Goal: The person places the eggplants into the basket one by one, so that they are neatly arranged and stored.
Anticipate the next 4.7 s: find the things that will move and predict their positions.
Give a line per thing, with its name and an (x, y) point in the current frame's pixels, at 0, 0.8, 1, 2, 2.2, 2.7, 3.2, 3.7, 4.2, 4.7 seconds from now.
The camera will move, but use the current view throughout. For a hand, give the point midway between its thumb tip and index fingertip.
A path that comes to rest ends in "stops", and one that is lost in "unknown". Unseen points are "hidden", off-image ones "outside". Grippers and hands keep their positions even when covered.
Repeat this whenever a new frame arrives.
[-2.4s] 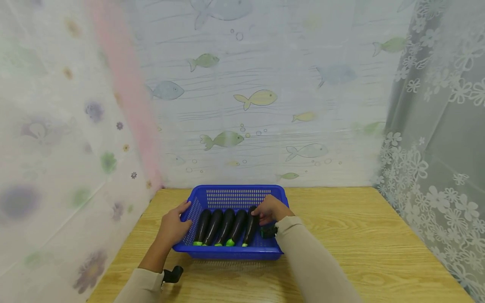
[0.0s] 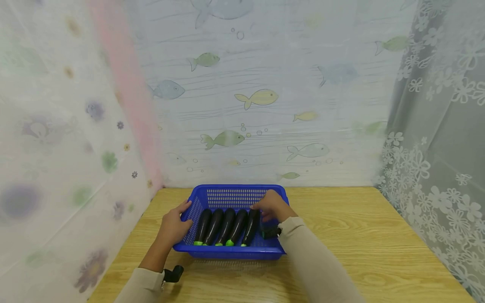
dark purple eggplant with green stem: hidden hidden hidden (297, 235) (297, 235) (297, 235) (298, 233) (304, 231) (307, 227) (306, 220)
right hand: (253, 206) (254, 200) (257, 199) (283, 198) (288, 198) (291, 209) (290, 218) (297, 217) (301, 214) (303, 205)

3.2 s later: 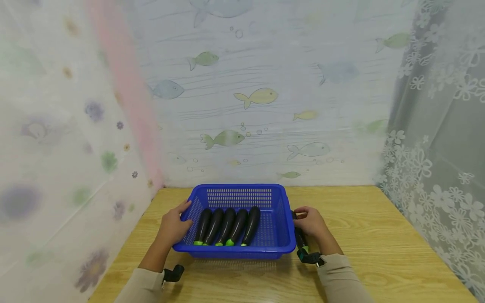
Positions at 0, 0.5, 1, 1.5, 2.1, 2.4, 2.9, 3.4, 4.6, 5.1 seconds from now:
dark purple eggplant with green stem: (299, 232) (305, 231) (307, 227) (307, 219) (303, 207) (297, 204) (284, 204) (270, 208) (265, 219) (265, 223)
right hand: (290, 217) (297, 217) (301, 213) (303, 204) (302, 191) (297, 188) (284, 187) (270, 191) (262, 202) (261, 209)

